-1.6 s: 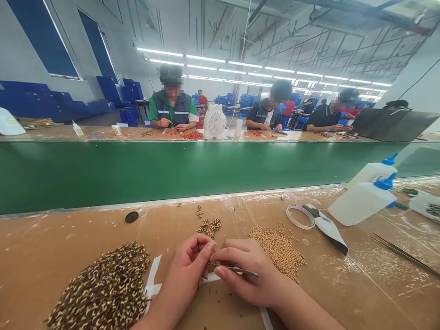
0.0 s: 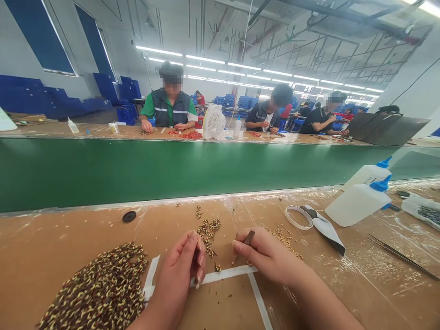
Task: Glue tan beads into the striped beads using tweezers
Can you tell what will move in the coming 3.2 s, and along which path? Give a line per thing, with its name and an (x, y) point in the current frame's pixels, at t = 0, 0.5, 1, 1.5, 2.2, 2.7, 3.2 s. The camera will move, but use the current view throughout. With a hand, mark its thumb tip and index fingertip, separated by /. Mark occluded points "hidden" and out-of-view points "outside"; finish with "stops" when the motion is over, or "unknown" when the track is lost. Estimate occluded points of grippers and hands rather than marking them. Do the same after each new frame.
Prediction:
metal tweezers: (243, 247) (240, 251) (253, 232) (248, 234) (247, 244) (248, 275) (248, 257)
left hand: (199, 230)/(200, 257) (213, 238)/(211, 251) (223, 252)/(223, 255) (224, 251)/(222, 256) (218, 248)/(216, 254) (218, 248)/(217, 255) (216, 240)/(216, 240)
right hand: (234, 242)/(242, 260) (230, 249)/(244, 262) (252, 222)/(240, 240) (246, 225)/(234, 240) (242, 237)/(229, 249) (233, 269)/(216, 262) (240, 256)/(225, 255)

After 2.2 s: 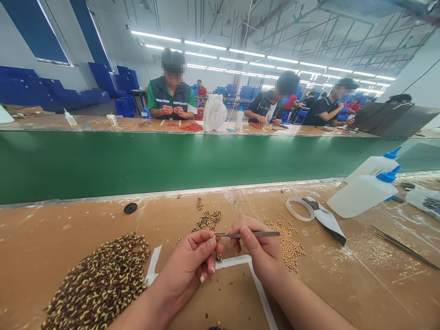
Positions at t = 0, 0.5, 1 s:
metal tweezers: (248, 235) (249, 264) (249, 247)
left hand: (219, 238)/(216, 244) (218, 238)/(218, 245) (216, 231)/(216, 230)
right hand: (243, 228)/(229, 239) (233, 259)/(216, 252) (241, 247)/(226, 245)

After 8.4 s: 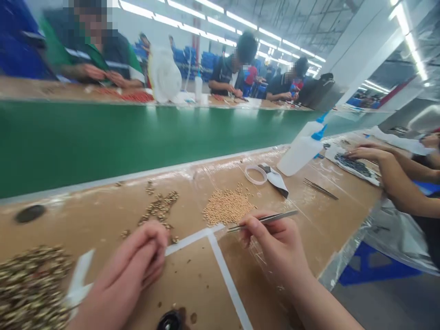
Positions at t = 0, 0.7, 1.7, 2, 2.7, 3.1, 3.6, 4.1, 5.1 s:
metal tweezers: (263, 221) (186, 220) (162, 291) (159, 304) (156, 313) (153, 317) (183, 217) (197, 203) (195, 208)
left hand: (159, 240)/(154, 253) (151, 231)/(149, 250) (151, 221)/(163, 207) (153, 222)/(160, 204) (157, 223)/(159, 224) (155, 222)/(154, 223) (158, 223)/(158, 220) (161, 232)/(163, 225) (162, 241)/(160, 234)
right hand: (242, 214)/(238, 226) (164, 221)/(165, 236) outside outside outside outside (169, 211)/(177, 232) (186, 193)/(185, 213) (188, 197)/(186, 219)

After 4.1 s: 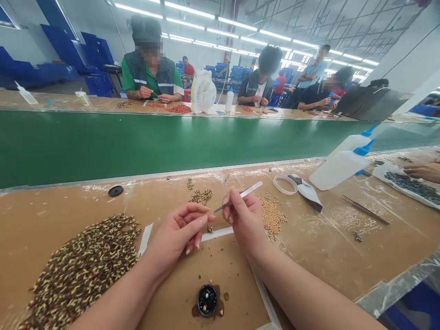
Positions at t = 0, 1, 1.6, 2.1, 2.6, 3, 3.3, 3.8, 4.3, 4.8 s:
metal tweezers: (238, 197) (237, 201) (238, 194) (236, 192) (236, 193) (237, 199) (217, 212) (209, 222) (227, 201) (227, 201)
left hand: (209, 215)/(206, 212) (212, 220)/(206, 217) (212, 256)/(221, 253) (122, 218)/(125, 218) (133, 218)/(126, 219) (203, 214)/(198, 213) (200, 209)/(191, 208) (200, 212)/(196, 207) (206, 215)/(202, 205) (208, 218)/(204, 212)
right hand: (231, 187)/(226, 204) (234, 190)/(228, 209) (236, 183)/(230, 198) (234, 184)/(224, 198) (237, 179)/(229, 195) (237, 183)/(239, 202) (204, 205)/(212, 224) (196, 222)/(207, 239) (221, 189)/(221, 210) (226, 185)/(223, 205)

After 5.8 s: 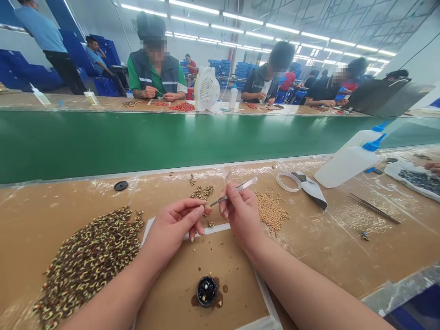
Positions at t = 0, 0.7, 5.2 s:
metal tweezers: (234, 192) (235, 192) (345, 272)
right hand: (229, 182)/(222, 198) (226, 183)/(221, 198) (324, 218)/(320, 210)

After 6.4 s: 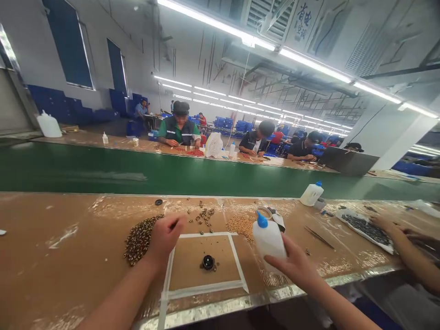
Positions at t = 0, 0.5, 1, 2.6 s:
white glue bottle with blue nozzle: (269, 241) (247, 261) (246, 261) (240, 260)
left hand: (185, 217)/(174, 233) (201, 219)/(192, 233) (203, 217)/(195, 231) (202, 215)/(194, 228)
right hand: (266, 253)/(266, 235) (258, 275)/(251, 255) (258, 274)/(251, 255) (246, 276)/(246, 254)

